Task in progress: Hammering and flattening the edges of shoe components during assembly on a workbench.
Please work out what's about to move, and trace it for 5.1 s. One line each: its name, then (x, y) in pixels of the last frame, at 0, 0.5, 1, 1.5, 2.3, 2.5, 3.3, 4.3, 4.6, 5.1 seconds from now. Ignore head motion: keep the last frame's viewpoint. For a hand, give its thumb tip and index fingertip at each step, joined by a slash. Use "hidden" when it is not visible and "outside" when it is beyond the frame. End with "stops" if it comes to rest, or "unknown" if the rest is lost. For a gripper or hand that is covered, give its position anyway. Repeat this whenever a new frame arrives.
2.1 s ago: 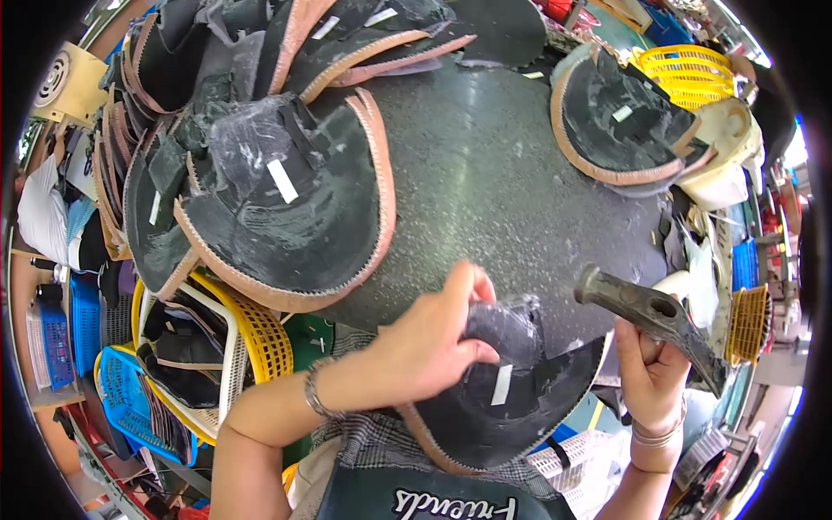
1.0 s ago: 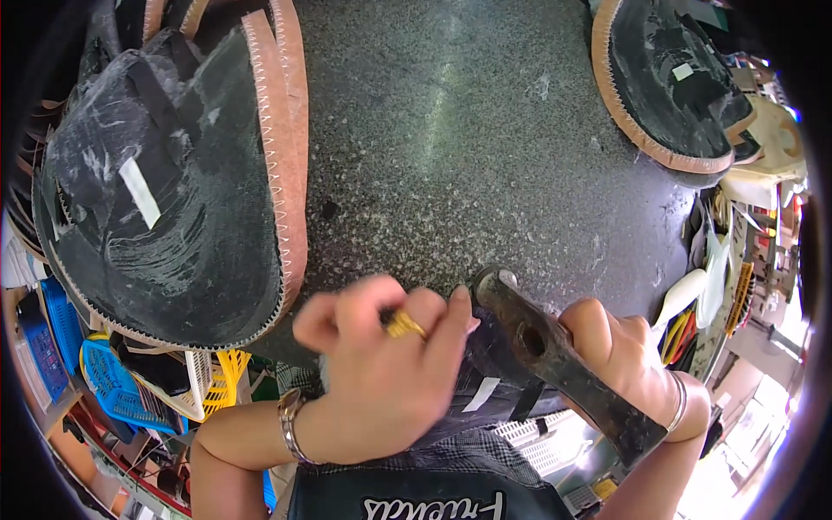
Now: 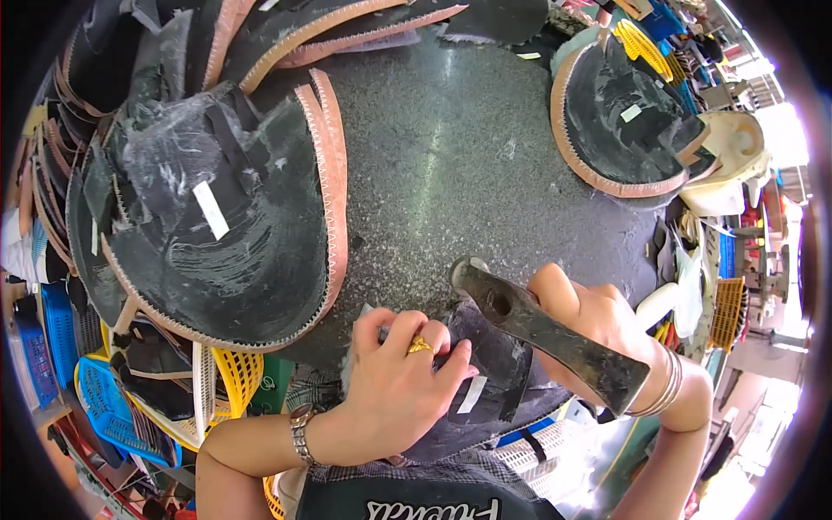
metal cobbler's hammer: (539, 328) (602, 336) (644, 263) outside hidden (710, 355) (520, 438) (576, 388) (532, 406) (543, 405)
black shoe upper with tan trim: (474, 383) (469, 395) (194, 213) stops
black shoe upper with tan trim: outside outside outside outside (770, 315) (590, 495) (451, 416) (454, 403) (445, 407) (438, 409)
left hand: (461, 374)/(459, 350) (489, 377)/(489, 361) (303, 14)/outside outside unknown
right hand: (521, 348)/(539, 309) (571, 358)/(580, 341) (622, 255)/(620, 262) outside (764, 334)/(785, 301) (635, 428)/(663, 371) (518, 440)/(534, 427) (543, 403)/(552, 367) (529, 404)/(536, 391) (536, 418)/(544, 389)

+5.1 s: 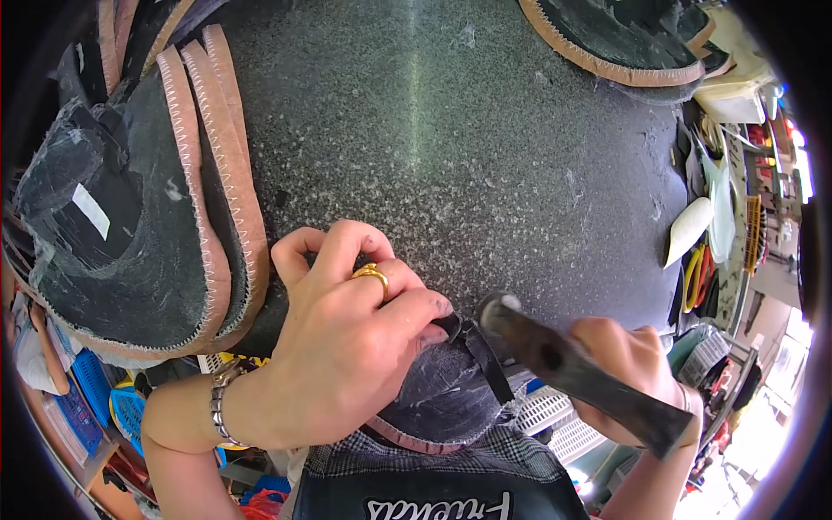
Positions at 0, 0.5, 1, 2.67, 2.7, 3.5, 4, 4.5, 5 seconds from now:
metal cobbler's hammer: (575, 369) (586, 354) (559, 350) (557, 352) (544, 361) (586, 317) (559, 333) (527, 320) (578, 324)
black shoe upper with tan trim: (442, 383) (445, 375) (445, 373) (441, 387) (442, 386) (446, 362) (449, 369) (439, 370) (456, 366)
left hand: (424, 333)/(434, 315) (410, 306)/(437, 291) (412, 315)/(437, 292) (404, 346)/(420, 326) (403, 346)/(419, 326) (402, 302)/(411, 266) (394, 317)/(428, 294) (371, 323)/(383, 308) (414, 304)/(435, 275)
right hand: (566, 385)/(574, 350) (561, 362)/(571, 340) (560, 363)/(558, 331) (536, 359)/(536, 335) (524, 361)/(531, 339) (568, 340)/(557, 311) (546, 340)/(543, 307) (508, 337)/(526, 312) (571, 340)/(562, 316)

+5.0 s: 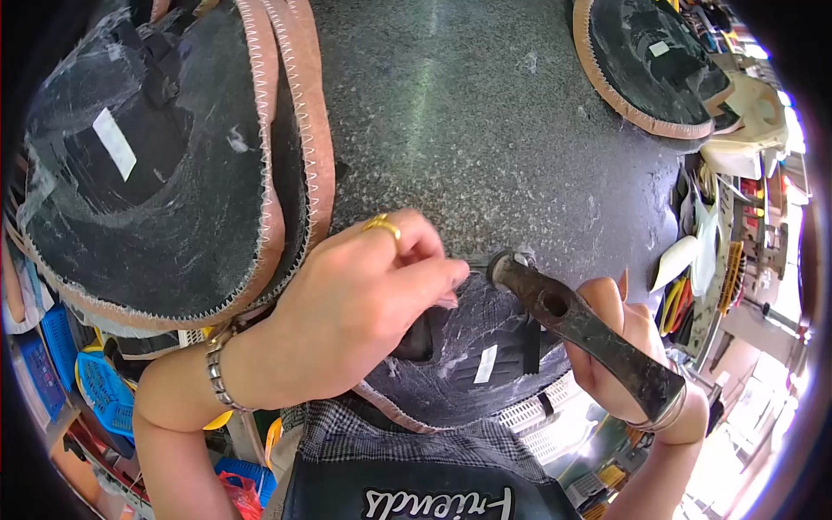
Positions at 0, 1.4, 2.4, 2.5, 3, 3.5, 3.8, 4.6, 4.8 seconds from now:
metal cobbler's hammer: (578, 325) (553, 320) (566, 298) (564, 298) (555, 314) (556, 308) (547, 323) (606, 280) (722, 279)
black shoe upper with tan trim: (478, 354) (472, 352) (481, 355) (482, 352) (485, 355) (487, 352) (494, 360) (496, 356) (405, 282)
left hand: (441, 294)/(468, 268) (405, 296)/(416, 256) (431, 312)/(422, 268) (432, 310)/(428, 269) (423, 317)/(425, 276) (431, 310)/(440, 281) (426, 321)/(441, 291) (495, 325)/(464, 249) (323, 215)/(163, 109)
right hand: (570, 339)/(566, 316) (556, 324)/(542, 304) (544, 315)/(544, 286) (542, 315)/(540, 283) (561, 311)/(548, 288) (544, 300)/(558, 275) (556, 302)/(561, 290) (590, 302)/(594, 282) (694, 293)/(715, 271)

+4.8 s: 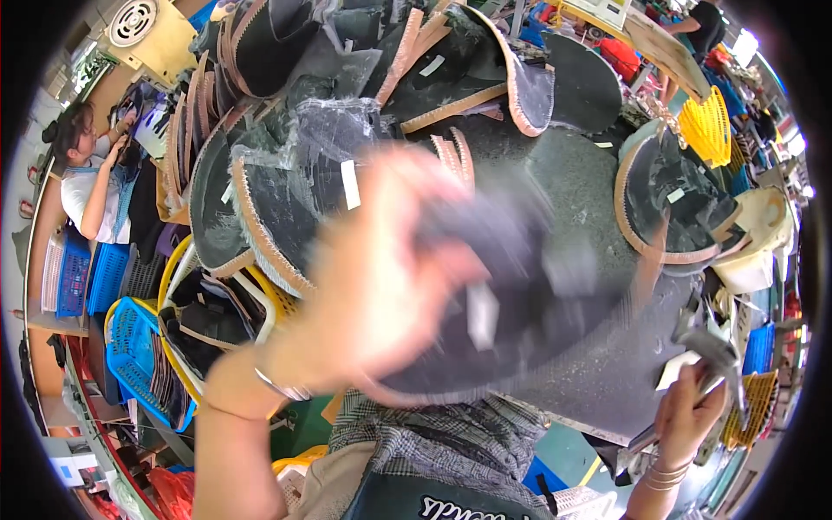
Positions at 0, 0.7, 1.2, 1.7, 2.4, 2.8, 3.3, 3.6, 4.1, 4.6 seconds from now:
metal cobbler's hammer: (709, 354) (538, 55) (591, 71) (702, 284) (574, 435) (573, 434) (601, 427) (582, 428) (608, 387) (594, 397)
black shoe upper with tan trim: (494, 299) (375, 165) stops
black shoe upper with tan trim: (520, 78) (496, 54) (553, 47) (742, 191) (524, 416) (530, 415) (533, 404) (542, 398) stops
black shoe upper with tan trim: (439, 71) (439, 71) (505, 84) (531, 133) stops
left hand: (473, 256)/(447, 193) (445, 35)/outside (528, 41)/(552, 12) (746, 86)/(740, 55) (485, 372)/(481, 343) (520, 379)/(539, 361) (545, 338)/(553, 333) (537, 348)/(548, 341) (524, 349)/(543, 339) (524, 351)/(548, 333)
right hand: (685, 368)/(702, 349) (499, 79)/(527, 65) (547, 79)/(578, 87) (716, 211)/(723, 200) (561, 434)/(573, 421) (557, 436)/(573, 425) (581, 433)/(597, 396) (577, 426)/(586, 406) (587, 387)/(605, 376) (593, 405)/(594, 375)

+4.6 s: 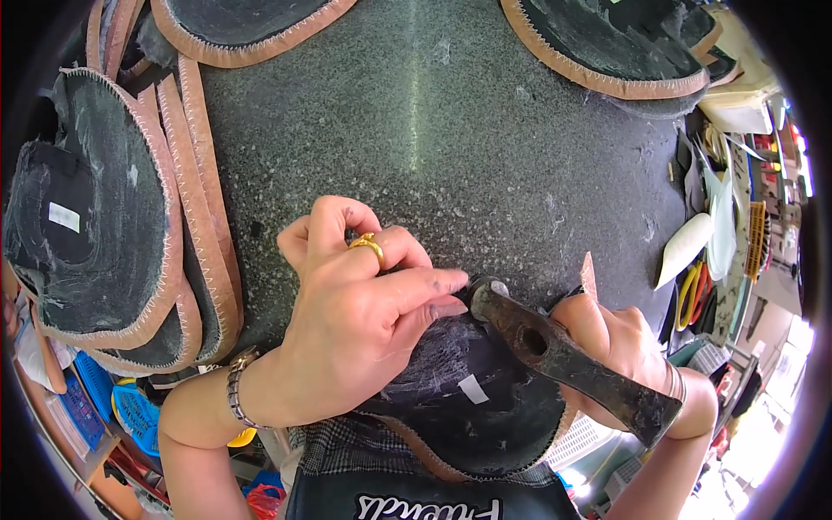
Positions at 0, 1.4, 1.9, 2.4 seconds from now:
metal cobbler's hammer: (562, 357) (558, 350) (574, 335) (560, 336)
left hand: (433, 310)/(458, 281) (427, 325)/(436, 298) (432, 320)/(437, 304) (423, 346)/(426, 303)
right hand: (564, 362)/(554, 328) (528, 347)/(552, 322) (561, 335)/(555, 309) (565, 347)/(538, 299)

